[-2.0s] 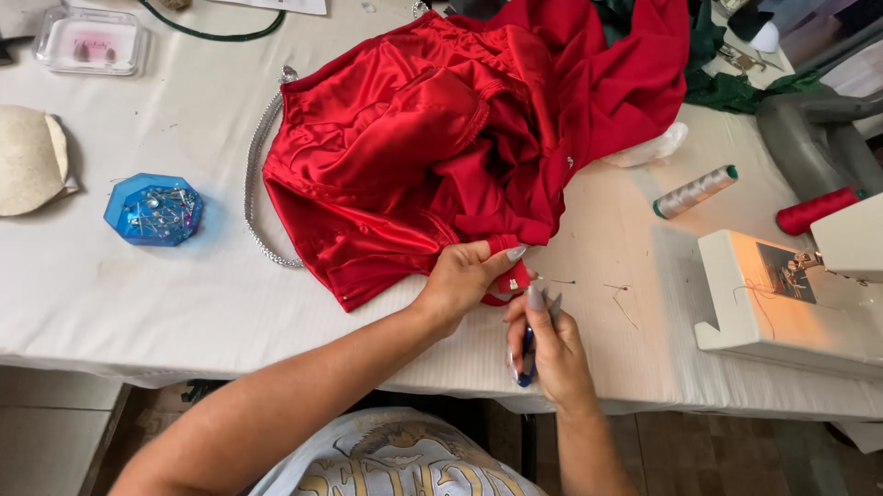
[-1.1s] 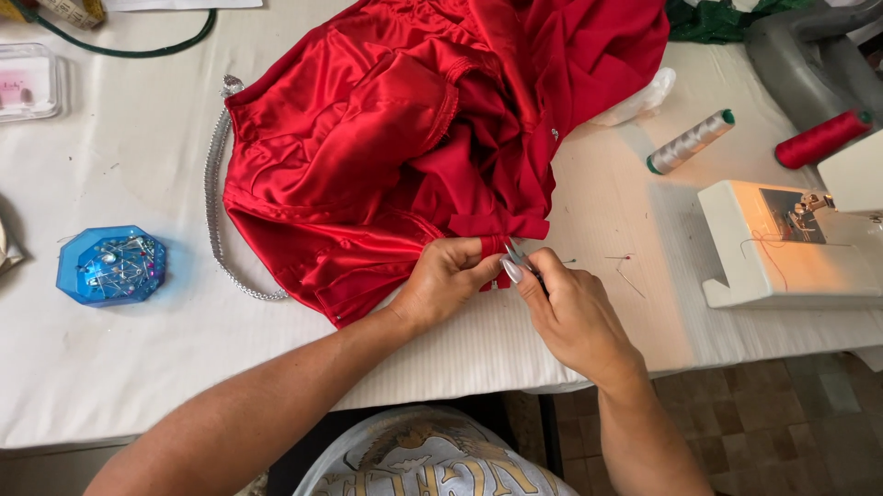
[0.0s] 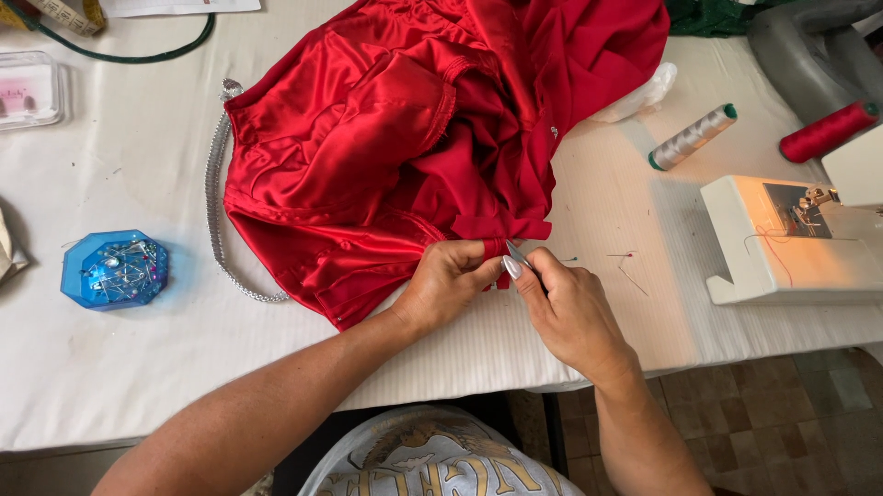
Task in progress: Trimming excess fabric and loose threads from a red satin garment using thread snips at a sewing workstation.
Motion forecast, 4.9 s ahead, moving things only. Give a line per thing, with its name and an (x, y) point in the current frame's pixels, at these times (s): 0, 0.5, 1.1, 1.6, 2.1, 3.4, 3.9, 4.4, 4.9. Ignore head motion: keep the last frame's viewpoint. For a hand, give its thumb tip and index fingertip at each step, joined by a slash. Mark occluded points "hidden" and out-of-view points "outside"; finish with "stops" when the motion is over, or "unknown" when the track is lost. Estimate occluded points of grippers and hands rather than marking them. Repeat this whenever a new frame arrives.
blue-handled thread snips: (531, 273) (562, 209) (534, 178) (571, 272) (530, 268) (570, 259) (531, 197) (578, 195) (539, 234)
left hand: (503, 264)/(514, 256) (527, 266)/(528, 271) (505, 256)/(509, 245) (515, 268)/(517, 263) (523, 248)/(505, 268) (533, 259)/(515, 276) (511, 251)/(512, 255) (505, 246)/(514, 249) (490, 229)/(506, 224)
right hand: (517, 268)/(529, 289) (528, 229)/(534, 209) (505, 170)/(514, 175) (564, 259)/(547, 267) (519, 269)/(530, 283) (563, 261)/(557, 269) (498, 184)/(513, 189) (532, 189)/(538, 186) (493, 245)/(511, 209)

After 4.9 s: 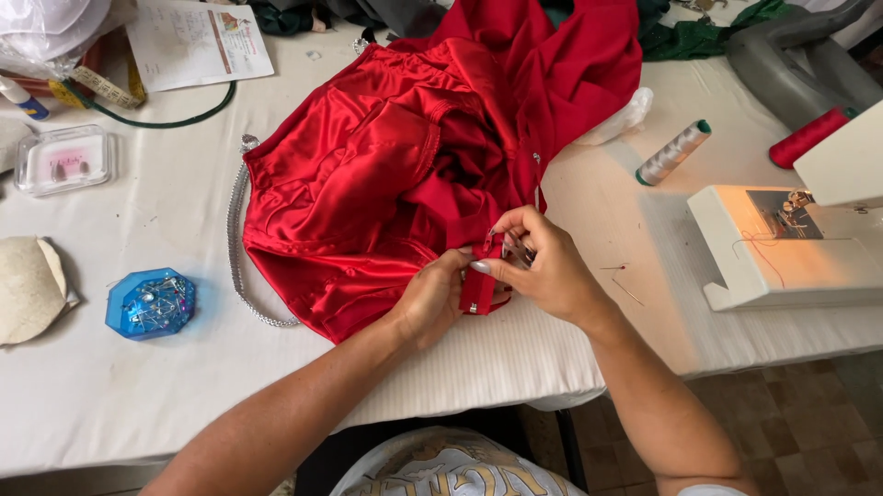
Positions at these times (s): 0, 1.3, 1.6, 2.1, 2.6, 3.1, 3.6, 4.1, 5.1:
red satin dress: (439, 165) (435, 174) (424, 179) stops
blue-handled thread snips: (524, 252) (529, 280) (557, 281) (555, 292) (557, 293) (532, 278) (528, 289) (524, 300) (589, 335)
left hand: (479, 251)/(495, 246) (490, 289)/(505, 271) (496, 271)/(489, 293) (506, 275)/(498, 300) (500, 283)/(497, 302) (512, 316)/(507, 316) (508, 317)/(514, 297) (500, 276)/(508, 285) (514, 300)/(523, 291)
right hand: (483, 265)/(497, 232) (510, 287)/(533, 275) (511, 302)/(526, 293) (506, 309)/(522, 302) (517, 315)/(528, 309) (512, 281)/(537, 286) (509, 268)/(527, 293) (518, 302)/(530, 309) (568, 349)/(551, 344)

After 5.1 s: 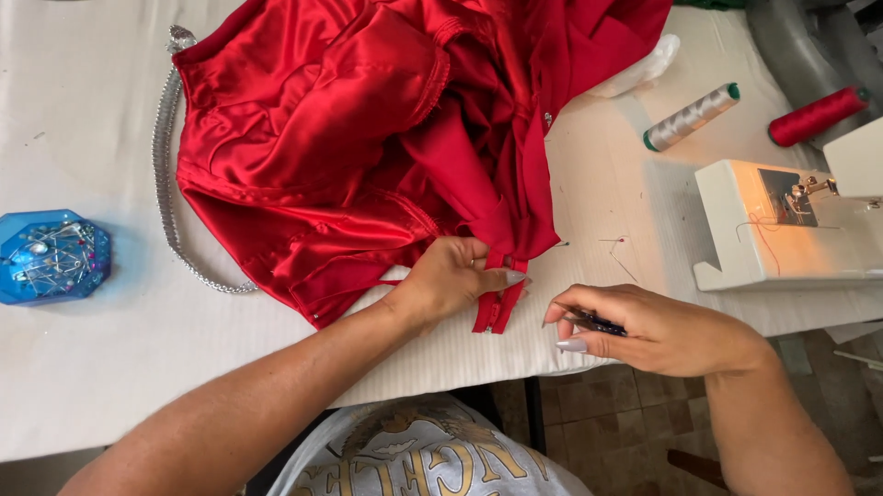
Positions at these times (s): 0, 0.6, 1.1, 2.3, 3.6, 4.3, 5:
blue-handled thread snips: (599, 324) (564, 287) (538, 333) (538, 326) (561, 167) (533, 313) (537, 306)
left hand: (516, 276)/(526, 266) (528, 278)/(527, 270) (515, 271)/(523, 270) (515, 276)/(466, 278) (519, 256)/(517, 250) (501, 259)/(518, 247) (504, 264)/(518, 249)
right hand: (575, 338)/(551, 328) (557, 295)/(551, 270) (540, 299)/(530, 333) (536, 287)/(540, 311) (519, 169)/(529, 164) (538, 271)/(501, 304) (532, 264)/(537, 294)

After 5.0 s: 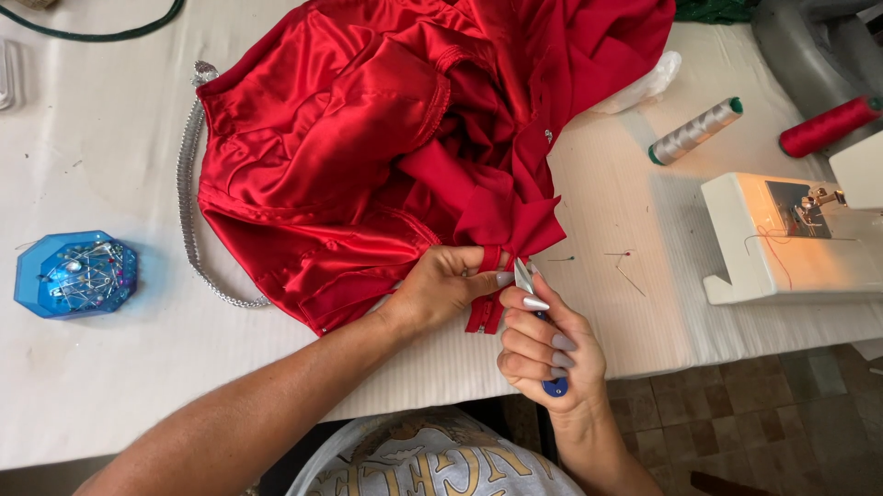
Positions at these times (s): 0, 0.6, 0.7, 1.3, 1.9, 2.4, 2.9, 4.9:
red satin dress: (430, 138) (428, 135) (430, 132) (428, 132) (430, 135) (431, 134) (428, 134) (461, 142)
blue-handled thread snips: (539, 320) (584, 207) (553, 202) (628, 182) (534, 308) (533, 307) (548, 317) (648, 194)
right hand: (535, 278)/(539, 308) (536, 228)/(543, 186) (513, 229)/(526, 211) (629, 147)/(600, 156) (533, 269)/(534, 300) (531, 268)/(536, 302) (549, 275)/(549, 316) (672, 181)/(666, 216)

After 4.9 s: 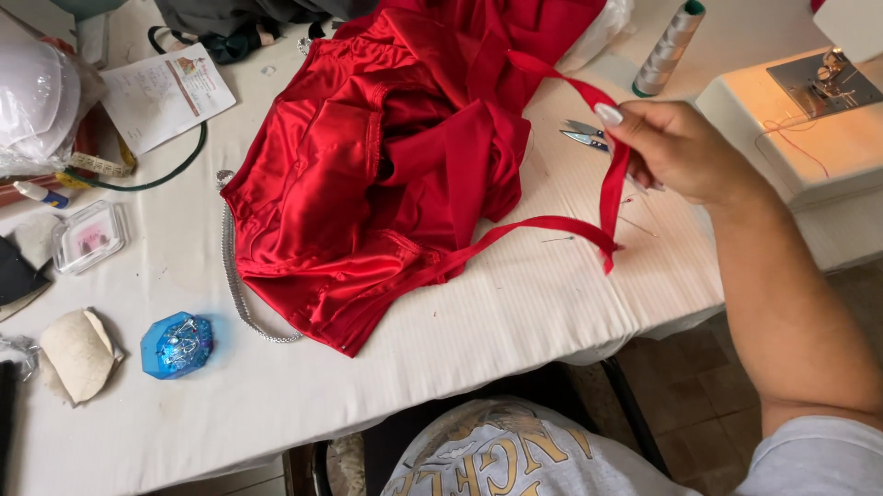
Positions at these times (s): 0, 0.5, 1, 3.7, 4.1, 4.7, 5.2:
red satin dress: (400, 158) (390, 154) (380, 150) (410, 149) (425, 167) (442, 177) (437, 149)

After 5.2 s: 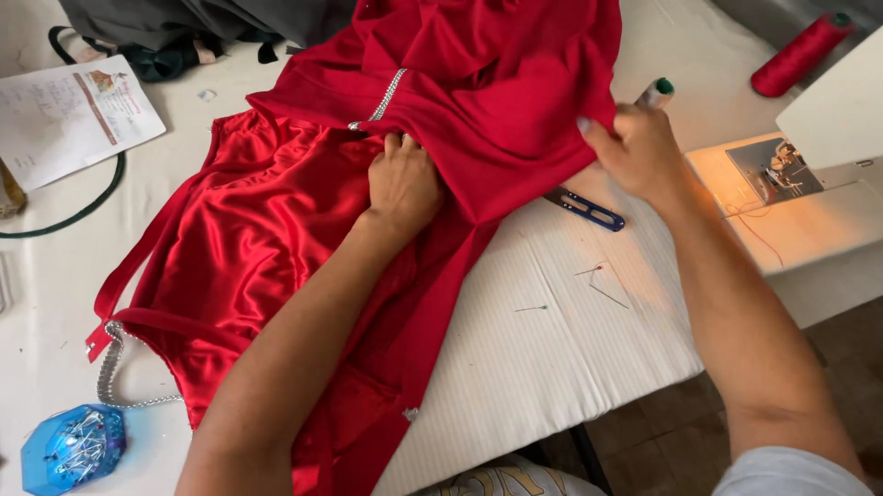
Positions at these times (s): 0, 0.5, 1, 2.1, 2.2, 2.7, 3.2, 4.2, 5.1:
red satin dress: (400, 207) (405, 213) (401, 221) (406, 230) (406, 233) (399, 221) (397, 200) (397, 230) (399, 235)
left hand: (430, 173)/(426, 155) (422, 160)/(405, 133) (440, 179)/(440, 178) (433, 186)/(417, 187) (440, 190)/(423, 188) (392, 151)/(386, 157) (331, 119)/(325, 125) (411, 195)/(407, 174) (413, 196)/(409, 179)
right hand: (587, 128)/(606, 146) (579, 192)/(594, 164) (597, 214)/(599, 220) (549, 211)/(584, 241) (545, 216)/(564, 238) (502, 178)/(525, 244) (567, 108)/(584, 145) (543, 190)/(595, 180) (571, 198)/(602, 185)

